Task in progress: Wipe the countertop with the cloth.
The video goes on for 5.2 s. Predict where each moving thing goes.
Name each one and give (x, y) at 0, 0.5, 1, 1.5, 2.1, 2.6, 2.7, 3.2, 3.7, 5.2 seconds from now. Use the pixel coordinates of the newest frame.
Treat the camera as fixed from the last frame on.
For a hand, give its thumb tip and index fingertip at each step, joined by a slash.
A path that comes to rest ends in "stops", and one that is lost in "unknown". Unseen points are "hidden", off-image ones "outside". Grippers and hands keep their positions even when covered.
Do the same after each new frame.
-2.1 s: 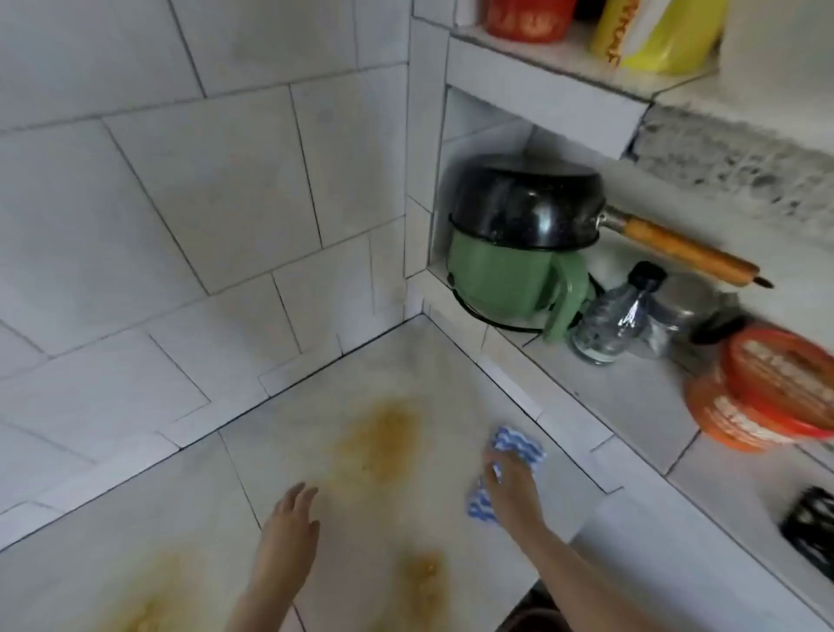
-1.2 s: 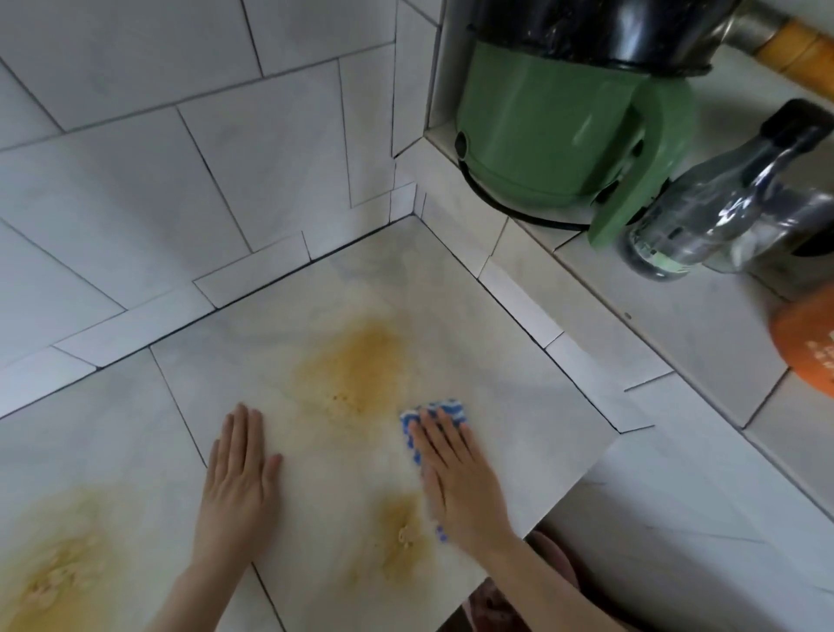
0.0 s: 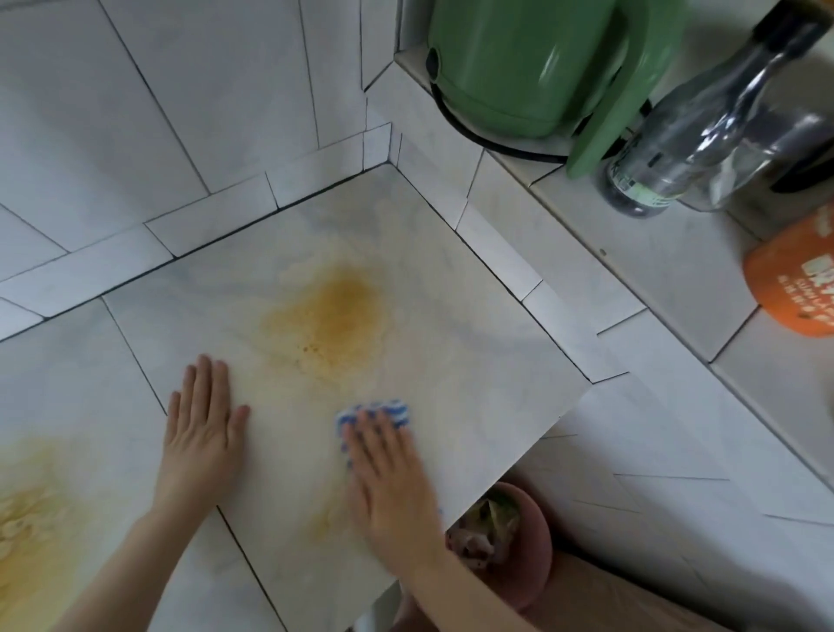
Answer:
blue and white wavy-striped cloth: (378, 440) (416, 322) (439, 280) (309, 349) (256, 325) (325, 222) (272, 248) (382, 195) (176, 299) (308, 490)
left hand: (245, 405)/(216, 363) (246, 403)/(217, 359) (214, 387)/(182, 340) (199, 388)/(177, 346) (199, 382)/(187, 348) (199, 385)/(186, 345) (198, 385)/(185, 346) (198, 385)/(186, 346) (189, 400)/(159, 363) (208, 476)/(183, 430)
right hand: (358, 468)/(357, 417) (399, 329)/(408, 296) (424, 289)/(428, 258) (305, 366)/(287, 337) (245, 348)/(228, 316) (293, 215)/(319, 189) (227, 259)/(250, 230) (365, 198)/(376, 170) (150, 319)/(144, 287) (307, 517)/(274, 478)

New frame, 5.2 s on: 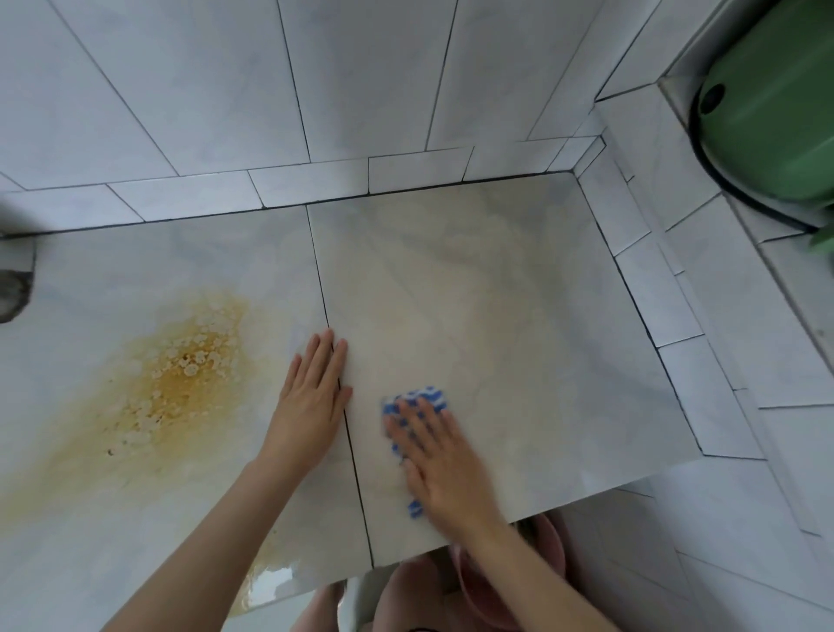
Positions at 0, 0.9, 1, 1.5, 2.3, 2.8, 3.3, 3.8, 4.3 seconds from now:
blue and white wavy-striped cloth: (417, 430) (454, 444) (457, 428) (279, 468) (297, 427) (138, 478) (254, 327) (229, 330) (105, 371)
left hand: (347, 382)/(336, 337) (334, 413)/(339, 370) (331, 415)/(340, 376) (91, 567)/(96, 511) (52, 605)/(6, 562) (55, 601)/(10, 558) (9, 599)/outside outside outside
right hand: (409, 452)/(394, 408) (439, 454)/(442, 409) (440, 437)/(453, 395) (260, 486)/(266, 434) (281, 445)/(283, 396) (119, 509)/(107, 461) (228, 338)/(251, 295) (211, 347)/(215, 308) (100, 391)/(80, 364)

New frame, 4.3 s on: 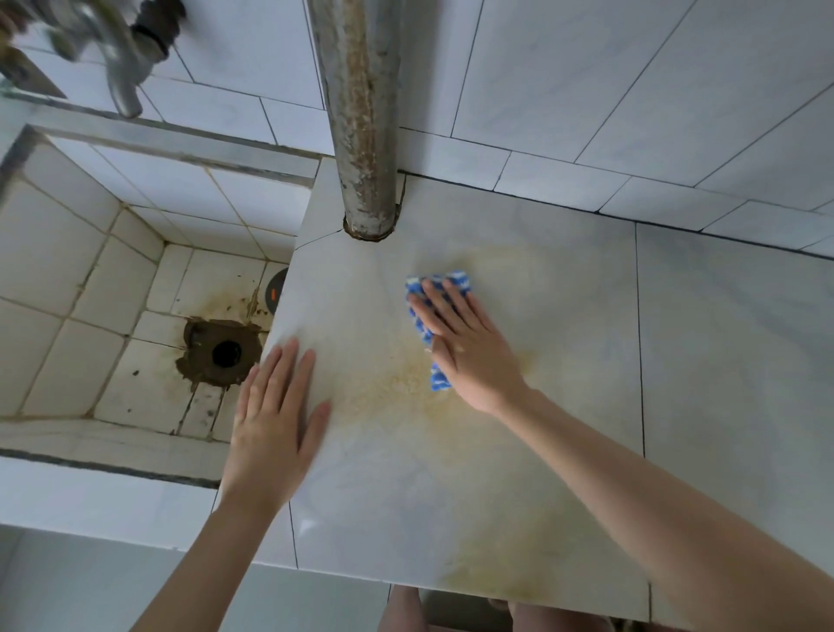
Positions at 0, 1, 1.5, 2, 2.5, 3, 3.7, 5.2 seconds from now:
blue and white wavy-striped cloth: (442, 315) (440, 210) (411, 390) (507, 415) (607, 487) (439, 525) (342, 495) (272, 377)
left hand: (324, 400)/(305, 350) (323, 399)/(305, 349) (322, 398)/(304, 351) (298, 475)/(283, 421) (293, 484)/(278, 428) (295, 486)/(279, 428) (204, 515)/(169, 462) (176, 484)/(141, 454)
right hand: (438, 333)/(418, 300) (428, 217)/(421, 182) (415, 422)/(384, 379) (495, 436)/(491, 390) (586, 499)/(598, 449) (426, 551)/(422, 494) (321, 522)/(316, 467) (263, 402)/(242, 362)

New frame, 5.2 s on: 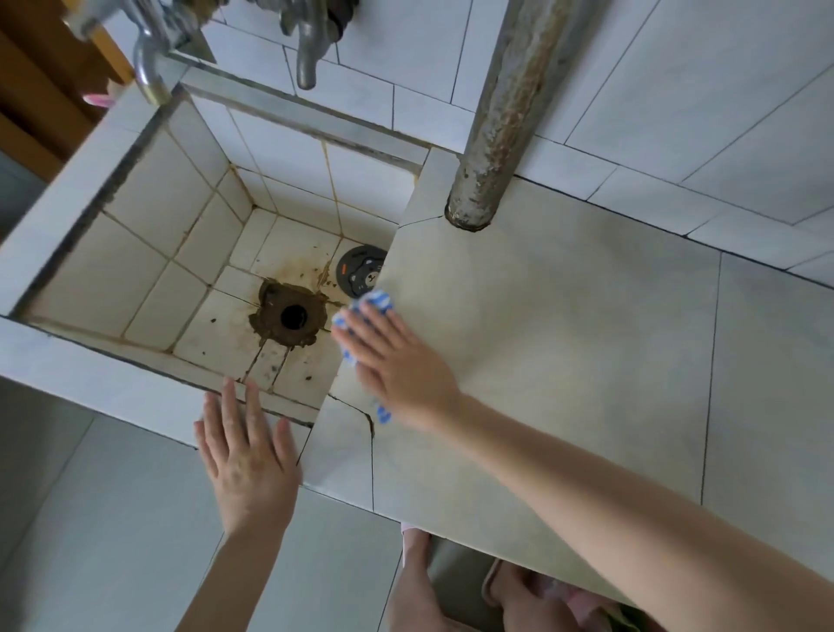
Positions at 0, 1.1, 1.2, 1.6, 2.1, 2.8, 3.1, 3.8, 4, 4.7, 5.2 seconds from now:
blue and white wavy-striped cloth: (369, 339) (471, 308) (502, 274) (592, 234) (643, 256) (535, 226) (679, 308) (587, 488) (700, 549) (422, 462) (433, 488)
left hand: (278, 417)/(247, 387) (403, 406)/(384, 360) (405, 407)/(386, 361) (455, 370)/(441, 328) (456, 370)/(440, 327) (454, 369)/(440, 327) (456, 370)/(440, 327) (416, 460)/(399, 409) (410, 467)/(394, 418) (357, 490)/(355, 437) (446, 565)/(445, 531)
right hand: (360, 359)/(344, 321) (467, 323)/(451, 292) (494, 288)/(485, 259) (576, 240)/(585, 206) (625, 259)/(645, 230) (525, 229)/(521, 195) (666, 309)/(669, 278) (576, 497)/(574, 450) (672, 551)/(699, 513) (410, 494)/(402, 436) (480, 561)/(467, 526)

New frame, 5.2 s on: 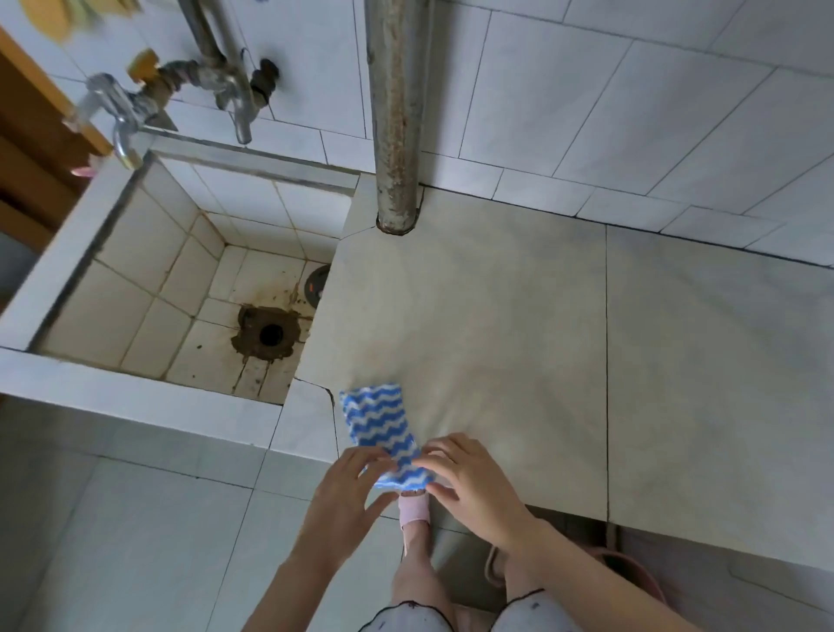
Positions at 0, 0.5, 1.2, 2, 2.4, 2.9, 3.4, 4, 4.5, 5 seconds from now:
blue and white wavy-striped cloth: (383, 437) (381, 433) (387, 419) (395, 395) (398, 392) (403, 389) (400, 387) (391, 399) (336, 375) (305, 422)
left hand: (397, 491)/(396, 468) (386, 465)/(388, 472) (384, 417)/(385, 408) (373, 373)/(375, 359) (397, 386)/(379, 355) (396, 370)/(389, 358) (385, 360)/(393, 354) (300, 407)/(267, 382) (233, 395)/(186, 388) (229, 395)/(188, 387)
right hand: (428, 489)/(412, 461) (423, 456)/(423, 461) (410, 393)/(400, 396) (416, 352)/(408, 355) (409, 351)/(401, 355) (412, 352)/(403, 355) (419, 343)/(413, 346) (384, 395)/(388, 361) (329, 363)/(321, 342) (302, 420)/(280, 392)

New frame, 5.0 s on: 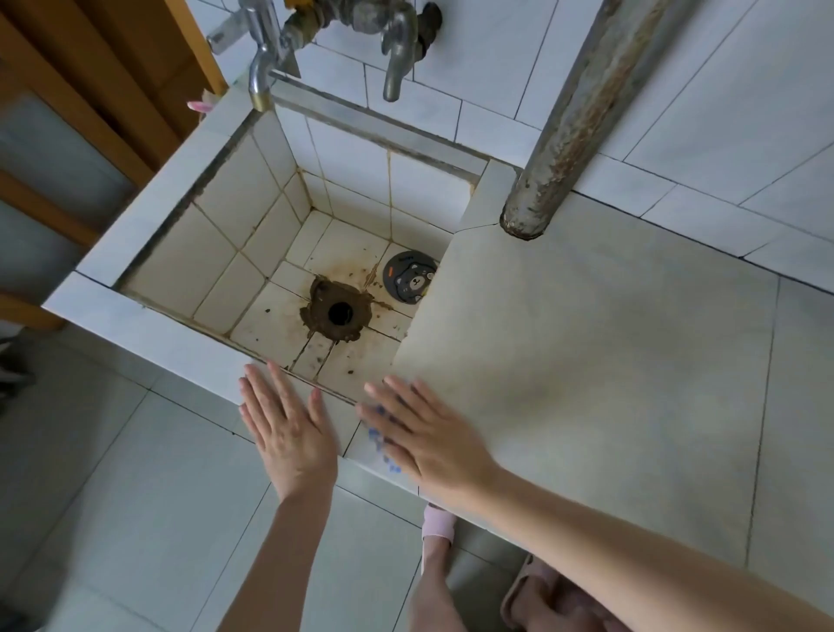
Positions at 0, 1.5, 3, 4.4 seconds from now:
blue and white wavy-striped cloth: (388, 438) (463, 368) (566, 493) (587, 535)
left hand: (312, 387)/(267, 366) (316, 388)/(268, 366) (373, 434)/(314, 402) (371, 435)/(314, 403)
right hand: (385, 435)/(365, 395) (462, 362)/(454, 333) (565, 498)/(571, 453) (585, 541)/(588, 498)

